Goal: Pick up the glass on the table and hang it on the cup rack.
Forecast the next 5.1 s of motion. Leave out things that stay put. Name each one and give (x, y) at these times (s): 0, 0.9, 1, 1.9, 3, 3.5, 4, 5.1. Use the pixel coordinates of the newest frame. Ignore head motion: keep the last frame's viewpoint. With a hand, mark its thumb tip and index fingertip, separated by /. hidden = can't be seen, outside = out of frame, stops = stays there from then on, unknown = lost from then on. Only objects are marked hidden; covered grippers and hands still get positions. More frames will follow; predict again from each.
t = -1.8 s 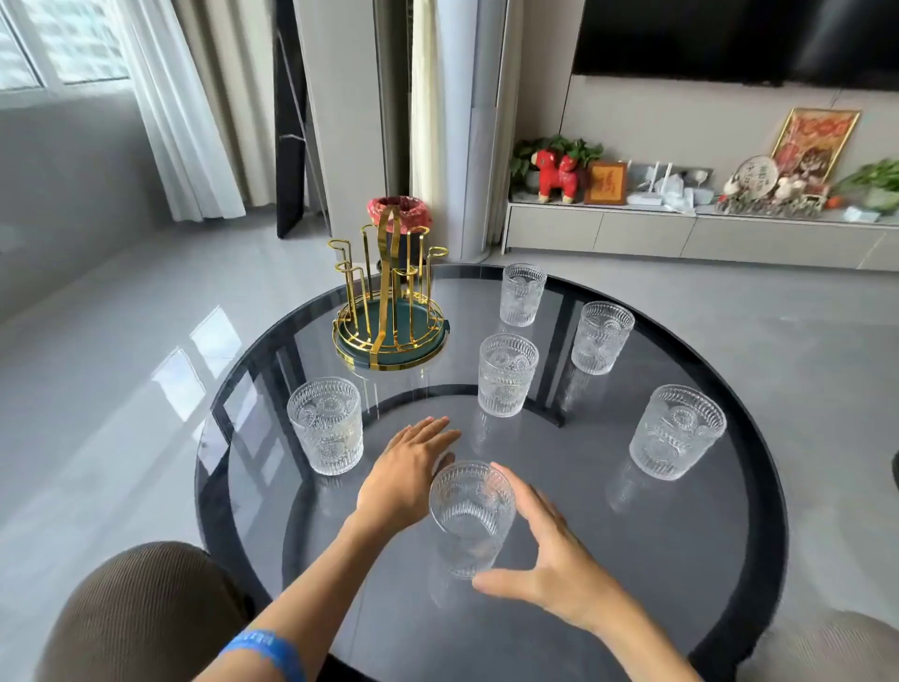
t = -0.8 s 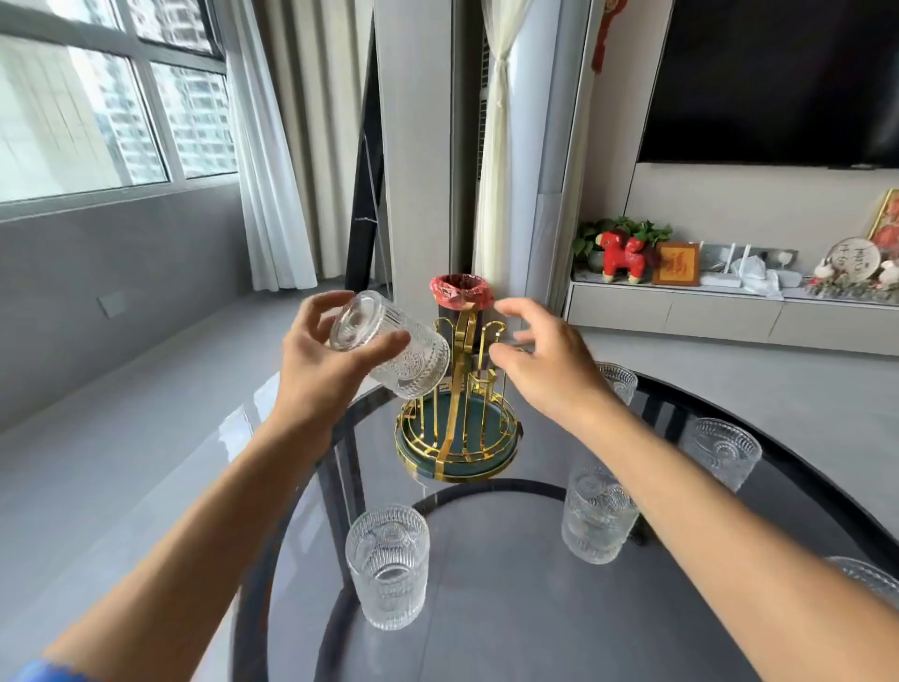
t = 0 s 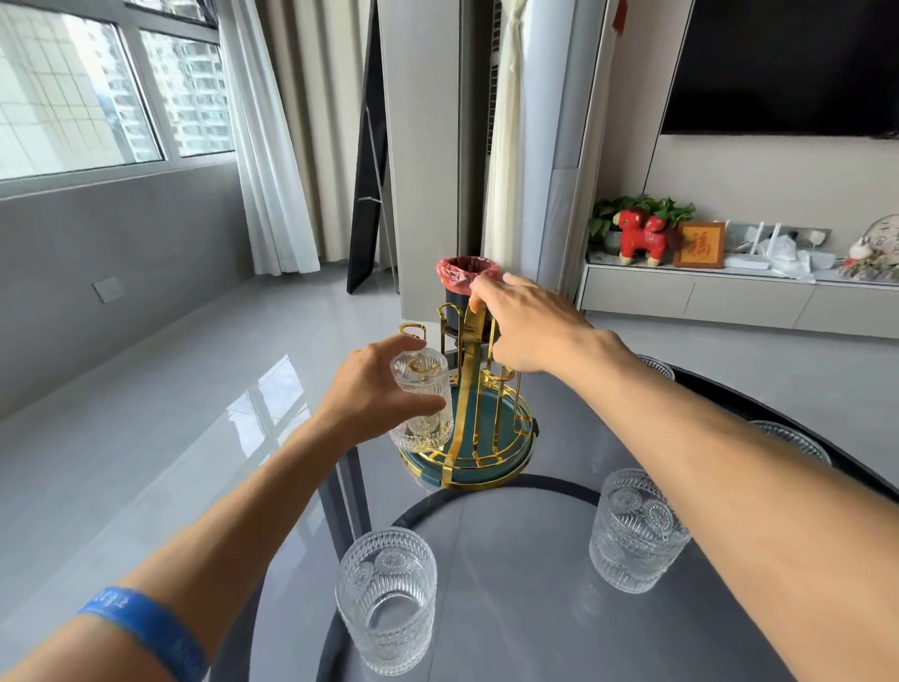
clear ribbed glass tumbler: (386, 599) (386, 599) (386, 599) (557, 401) (501, 414) stops
clear ribbed glass tumbler: (636, 532) (636, 532) (636, 532) (636, 532) (636, 532) (636, 532) (679, 534) (560, 322)
left hand: (446, 401)/(425, 343) (425, 425)/(398, 366) (434, 553)/(414, 451) (474, 387)/(489, 345) (444, 343)/(485, 300) (653, 506)/(647, 418) (701, 571)/(655, 459) (457, 317)/(475, 294)
right hand: (515, 343)/(482, 309) (508, 378)/(470, 311) (518, 438)/(485, 379) (538, 389)/(546, 378) (472, 435)/(524, 390) (581, 613)/(574, 564) (714, 582)/(661, 628) (539, 316)/(571, 277)

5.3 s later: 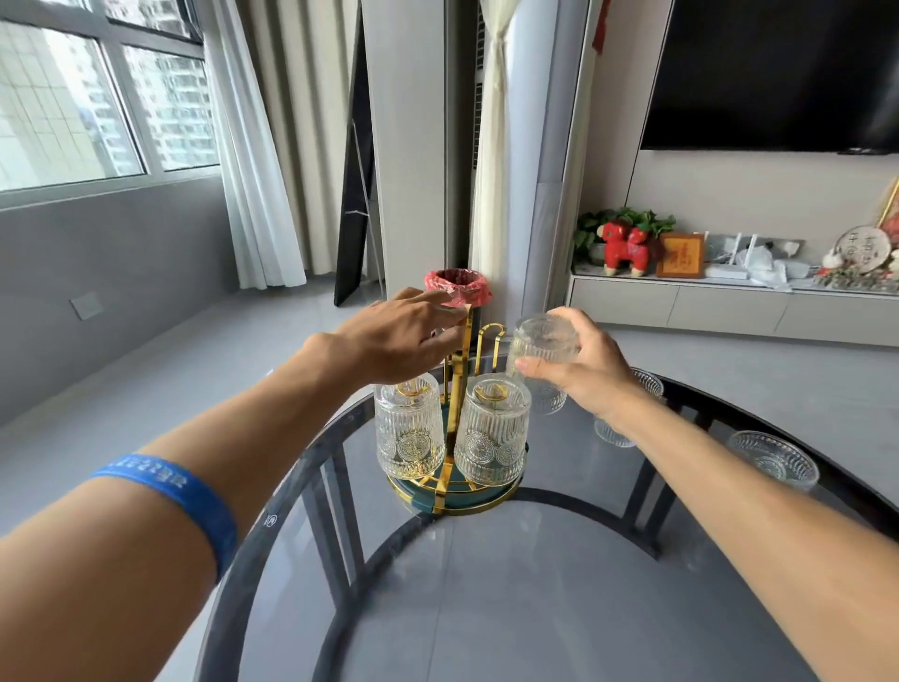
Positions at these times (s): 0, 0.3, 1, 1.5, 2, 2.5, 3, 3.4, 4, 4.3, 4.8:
clear ribbed glass tumbler: (541, 361) (536, 389) (547, 412) stops
clear ribbed glass tumbler: outside outside outside outside (698, 586) (427, 424) (371, 314) (382, 344) (389, 364) stops
left hand: (460, 327)/(465, 315) (463, 328)/(468, 310) (638, 514)/(608, 426) (715, 667)/(674, 565) (681, 595)/(657, 566) (418, 418)/(397, 393) (391, 312)/(336, 288) (408, 352)/(364, 321) (403, 382)/(380, 347) (368, 394)/(346, 333) (668, 580)/(649, 491)
right hand: (514, 366)/(542, 323) (506, 398)/(530, 349) (620, 561)/(629, 486) outside outside/(781, 575) (527, 448)/(540, 387) (477, 362)/(448, 316) (484, 352)/(452, 324) (491, 354)/(454, 322) (511, 374)/(475, 295) (744, 528)/(738, 459)

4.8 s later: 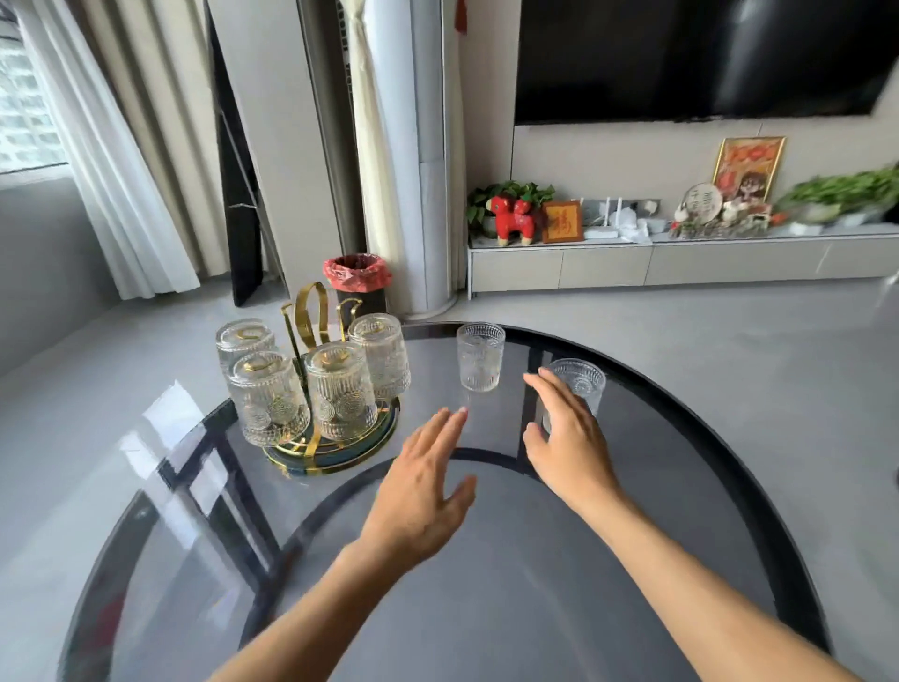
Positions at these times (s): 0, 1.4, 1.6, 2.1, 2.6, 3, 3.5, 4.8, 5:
clear ribbed glass tumbler: (576, 389) (422, 399) (350, 354) (197, 244) (266, 280) (285, 320) stops
left hand: (476, 478)/(462, 413) (421, 465)/(381, 407) (322, 410)/(288, 361) (200, 237)/(161, 218) (289, 278)/(259, 271) (306, 311)/(275, 300) (280, 263)/(260, 238) (463, 479)/(455, 434) (439, 475)/(441, 449)
right hand: (539, 429)/(534, 378) (389, 439)/(386, 405) (332, 388)/(330, 373) (312, 317)/(280, 282) (318, 322)/(281, 291) (318, 318)/(286, 305) (390, 317)/(366, 260) (455, 370)/(488, 354) (460, 356)/(492, 334)

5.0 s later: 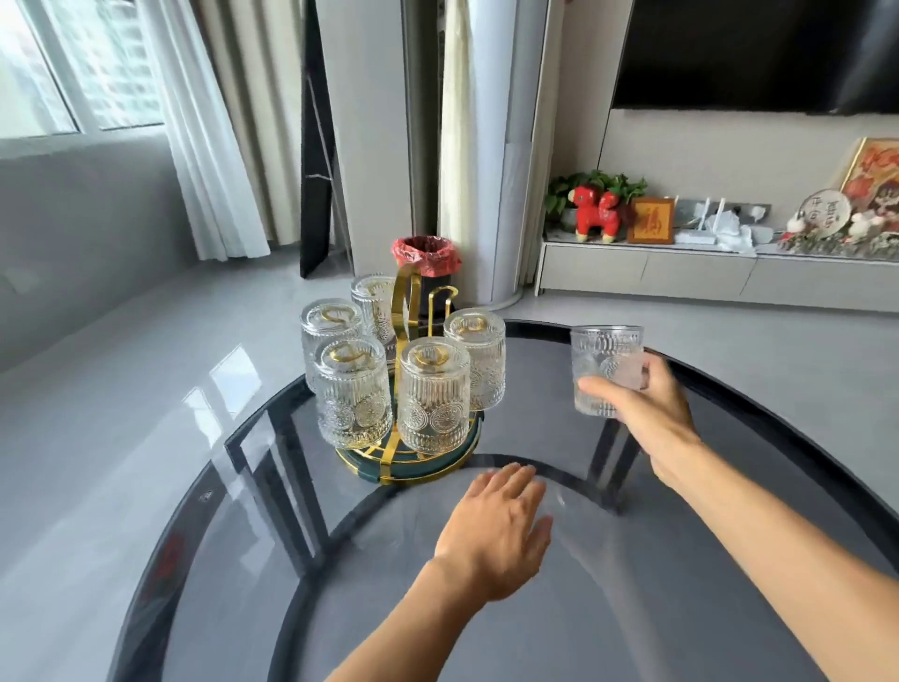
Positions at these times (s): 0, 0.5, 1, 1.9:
clear ribbed glass tumbler: (607, 370) (541, 224) (449, 263) (434, 303)
left hand: (544, 517)/(542, 482) (397, 283)/(408, 275) (391, 294)/(415, 275) (398, 285)/(421, 273)
right hand: (582, 376)/(619, 353) (529, 216)/(591, 192) (434, 271)/(469, 224) (435, 296)/(448, 289)

